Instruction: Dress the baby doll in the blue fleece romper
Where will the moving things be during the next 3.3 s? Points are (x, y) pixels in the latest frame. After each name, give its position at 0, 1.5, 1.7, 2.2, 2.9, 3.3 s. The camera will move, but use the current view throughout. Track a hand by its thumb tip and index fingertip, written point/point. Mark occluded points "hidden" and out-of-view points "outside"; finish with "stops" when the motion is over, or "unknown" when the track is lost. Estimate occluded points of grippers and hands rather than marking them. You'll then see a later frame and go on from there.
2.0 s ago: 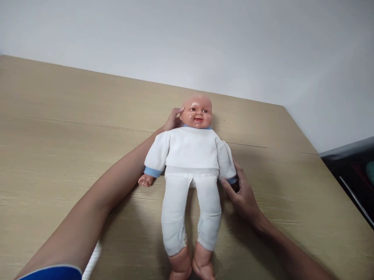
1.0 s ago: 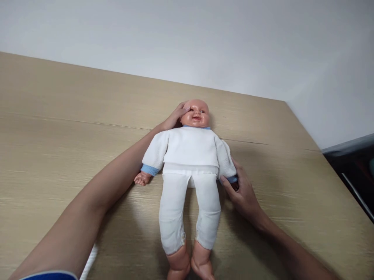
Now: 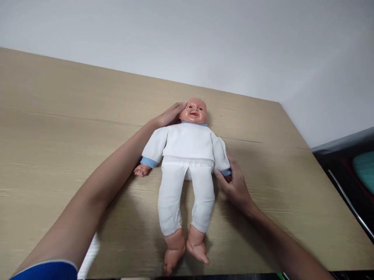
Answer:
blue fleece romper: hidden (208, 263) outside outside hidden outside
left hand: (187, 100)/(188, 107) (199, 258)/(192, 241) outside/(177, 274) outside unknown
right hand: (216, 169)/(222, 152) (231, 263)/(221, 253) (217, 276)/(215, 255) outside unknown

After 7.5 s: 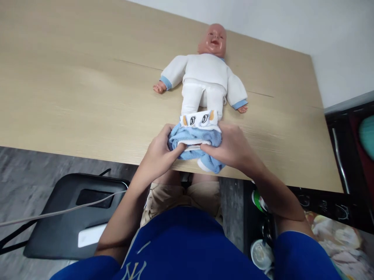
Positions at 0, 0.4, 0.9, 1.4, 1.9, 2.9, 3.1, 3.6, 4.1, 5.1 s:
blue fleece romper: (196, 140) (195, 140) (197, 127) (202, 126) (211, 133) (216, 130) (217, 128) (219, 131) (219, 128) (221, 120)
left hand: (184, 142)/(182, 135) (185, 143)/(185, 130) (185, 123)/(184, 123) (186, 130)/(186, 116) (209, 115)/(206, 106) (217, 133)/(218, 127) (218, 132)/(219, 129) (211, 142)/(210, 138) (215, 137)/(210, 131) (214, 135)/(220, 126)
right hand: (199, 142)/(200, 134) (197, 143)/(195, 129) (197, 137)/(195, 127) (211, 127)/(211, 115) (227, 136)/(229, 132) (232, 124)/(224, 120) (229, 143)/(226, 138) (230, 127)/(223, 130) (229, 144)/(222, 136) unknown

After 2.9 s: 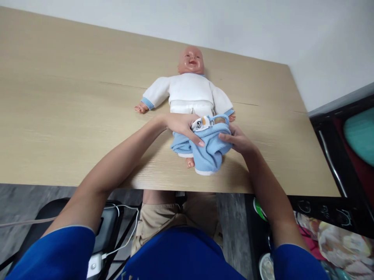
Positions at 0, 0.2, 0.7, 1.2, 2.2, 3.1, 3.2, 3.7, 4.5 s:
blue fleece romper: (203, 145) (203, 143) (205, 146) (204, 143) (205, 136) (212, 153) (212, 153) (212, 156) (201, 145)
left hand: (202, 149)/(204, 141) (202, 149)/(205, 144) (194, 161)/(195, 154) (198, 155)/(195, 147) (198, 152)/(206, 140) (202, 153)/(206, 145) (202, 153)/(205, 145) (199, 152)/(209, 140) (195, 150)/(203, 131)
right hand: (217, 138)/(211, 133) (215, 158)/(214, 152) (214, 142)/(210, 143) (216, 159)/(209, 149) unknown

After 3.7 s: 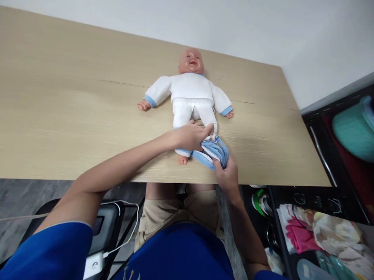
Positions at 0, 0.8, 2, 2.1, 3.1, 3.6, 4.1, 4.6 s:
blue fleece romper: (212, 151) (202, 139) (205, 134) (205, 134) (192, 128) (192, 135) (190, 133) (192, 127)
left hand: (200, 147)/(209, 136) (197, 144)/(204, 126) (201, 144)/(196, 138) (202, 144)/(196, 138) (181, 115)/(174, 114) (178, 117)/(179, 117) (172, 111)/(166, 114) (177, 101)/(171, 104)
right hand: (213, 158)/(215, 149) (205, 150)/(202, 130) (212, 139)/(212, 134) (211, 139)/(209, 131) (215, 111)/(213, 118) (212, 115)/(207, 119) (211, 119)/(212, 119) (214, 110)/(215, 111)

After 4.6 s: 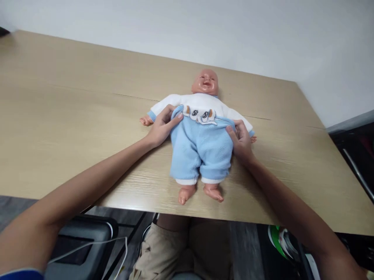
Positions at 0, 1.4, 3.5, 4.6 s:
right hand: (227, 126)/(227, 127) (228, 120)/(220, 118) (222, 134)/(223, 129) (226, 120)/(215, 125)

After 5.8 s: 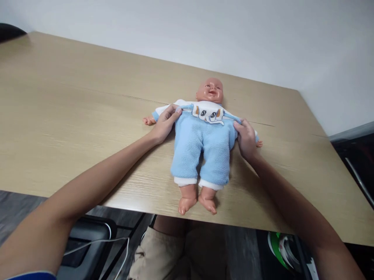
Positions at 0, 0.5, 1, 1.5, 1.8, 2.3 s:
left hand: (182, 108)/(180, 116) (183, 108)/(179, 113) (181, 110)/(179, 113) (185, 120)/(180, 117) (172, 118)/(173, 113) (165, 103)/(166, 107)
right hand: (230, 122)/(231, 128) (218, 94)/(223, 102) (179, 112)/(173, 111) (183, 104)/(177, 95) (184, 104)/(183, 100) (178, 113)/(188, 109)

